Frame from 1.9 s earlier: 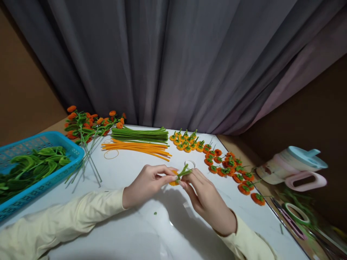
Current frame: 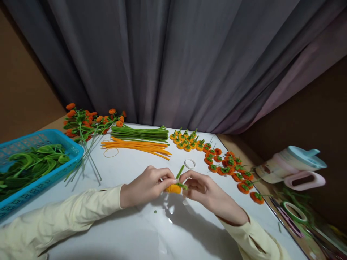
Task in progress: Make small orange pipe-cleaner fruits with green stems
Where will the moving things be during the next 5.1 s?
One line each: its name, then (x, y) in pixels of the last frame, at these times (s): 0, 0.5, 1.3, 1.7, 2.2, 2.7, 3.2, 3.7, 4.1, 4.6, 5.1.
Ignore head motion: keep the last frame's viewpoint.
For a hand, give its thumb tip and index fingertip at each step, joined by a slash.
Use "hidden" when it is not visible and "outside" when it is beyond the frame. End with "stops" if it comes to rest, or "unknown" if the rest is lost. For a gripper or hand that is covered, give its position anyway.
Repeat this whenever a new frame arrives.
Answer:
orange pipe-cleaner fruit with green stem: (174, 188) (173, 182) (174, 207) (165, 206) (158, 190) (166, 203) (158, 187) stops
left hand: (175, 181)/(174, 187) (175, 180)/(176, 184) (171, 205)/(176, 207) (176, 201)/(169, 212) (166, 187)/(162, 194) (163, 198)/(167, 201) (165, 186)/(162, 193) stops
right hand: (182, 191)/(181, 188) (190, 186)/(179, 178) (180, 208)/(181, 223) (171, 203)/(176, 214) (170, 191)/(170, 201) (171, 203)/(171, 223) (170, 195)/(172, 197) stops

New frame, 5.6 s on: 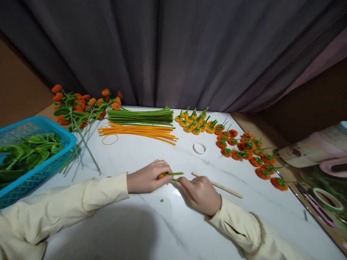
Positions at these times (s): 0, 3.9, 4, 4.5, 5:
orange pipe-cleaner fruit with green stem: (164, 176) (161, 181) (164, 180) (159, 186) (156, 186)
left hand: (172, 177)/(171, 181) (161, 179)/(164, 168) (166, 176)/(167, 173) (177, 182)/(169, 193) (173, 184)/(164, 193)
right hand: (179, 184)/(183, 188) (179, 183)/(184, 191) (179, 183)/(183, 191) (179, 186)/(179, 190) (177, 195)/(184, 197)

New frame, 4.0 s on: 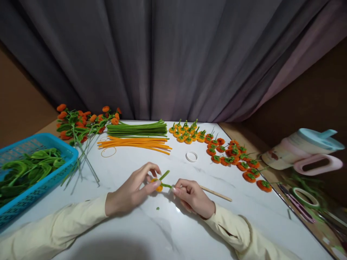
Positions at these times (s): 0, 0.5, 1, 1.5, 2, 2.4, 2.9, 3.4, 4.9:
orange pipe-cleaner fruit with green stem: (158, 186) (155, 192) (152, 192) (158, 180) (162, 189) (167, 193) (171, 200) (170, 199) (172, 202)
left hand: (160, 181)/(161, 178) (170, 186)/(163, 197) (167, 189)/(159, 198) (156, 176)/(162, 173) (164, 194)/(167, 186) (162, 196)/(173, 191) (160, 206)/(172, 209) (159, 204)/(172, 205) (164, 213)/(167, 207)
right hand: (172, 187)/(176, 195) (171, 190)/(173, 195) (170, 199)/(177, 201) (175, 187)/(179, 192) (175, 189)/(173, 204) (175, 190)/(172, 207) (173, 196)/(172, 220) (173, 201)/(174, 218) (173, 203)/(173, 221)

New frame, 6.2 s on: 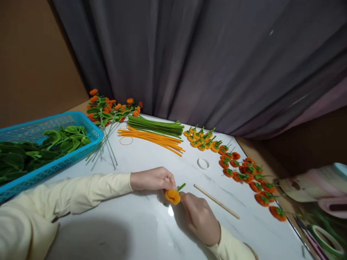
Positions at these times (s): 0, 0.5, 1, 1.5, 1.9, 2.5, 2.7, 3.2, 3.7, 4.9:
orange pipe-cleaner fruit with green stem: (173, 196) (173, 196) (168, 191) (166, 186) (171, 183) (178, 191) (178, 193) (179, 191) (180, 194) (175, 196)
left hand: (177, 191)/(175, 192) (185, 190)/(178, 189) (177, 189)/(174, 187) (173, 185)/(173, 183) (171, 176)/(180, 185) (177, 200)/(182, 189) (177, 201)/(182, 191) (183, 187)/(180, 189) (182, 187)/(181, 195) (177, 204)/(183, 199)
right hand: (187, 202)/(176, 199) (183, 200)/(178, 199) (180, 200)/(179, 204) (180, 200)/(178, 204) (184, 196)/(178, 198) (185, 197)/(181, 194) (185, 197)/(180, 194) (189, 199)/(182, 186) (189, 195)/(184, 193) (183, 201)/(182, 215)

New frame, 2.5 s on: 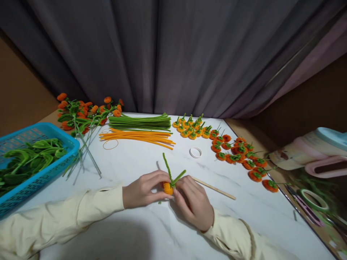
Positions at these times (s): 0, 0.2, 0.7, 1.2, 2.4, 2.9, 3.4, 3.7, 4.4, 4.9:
orange pipe-cleaner fruit with green stem: (169, 188) (169, 189) (170, 187) (170, 190) (165, 195) (165, 188) (166, 184) (167, 186) stops
left hand: (169, 197)/(172, 185) (169, 198)/(173, 187) (172, 183)/(171, 184) (171, 183)/(172, 191) (167, 202)/(174, 196) (168, 196)/(171, 185) (169, 194)/(171, 182) (168, 192)/(173, 182) (172, 189)/(177, 182) (173, 187)/(175, 184)
right hand: (177, 192)/(172, 190) (176, 192)/(171, 190) (181, 193)/(173, 181) (179, 189)/(174, 189) (172, 198)/(174, 212) (174, 192)/(172, 205) (185, 197)/(172, 186) (177, 197)/(172, 193) (179, 187)/(186, 212) (181, 196)/(173, 194)

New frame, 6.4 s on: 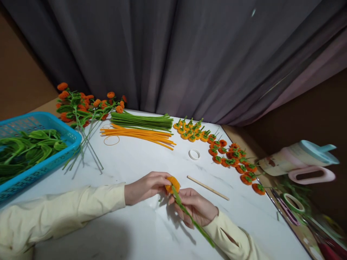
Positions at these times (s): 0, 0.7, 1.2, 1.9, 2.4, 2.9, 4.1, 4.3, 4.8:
orange pipe-cleaner fruit with green stem: (172, 186) (170, 190) (170, 190) (166, 181) (164, 176) (164, 175) (164, 174) (164, 174) (169, 188)
left hand: (173, 183)/(178, 187) (180, 189)/(173, 195) (177, 186)/(170, 197) (172, 174)/(167, 183) (170, 171)/(170, 180) (166, 168)/(170, 179) (165, 166)/(173, 177) (166, 166)/(175, 176) (173, 178)/(177, 186)
right hand: (177, 195)/(171, 204) (175, 201)/(174, 216) (174, 204)/(176, 218) (176, 192)/(170, 203) (179, 191)/(172, 205) (180, 188)/(174, 202) (180, 186)/(174, 200) (180, 186)/(174, 200) (179, 191)/(174, 202)

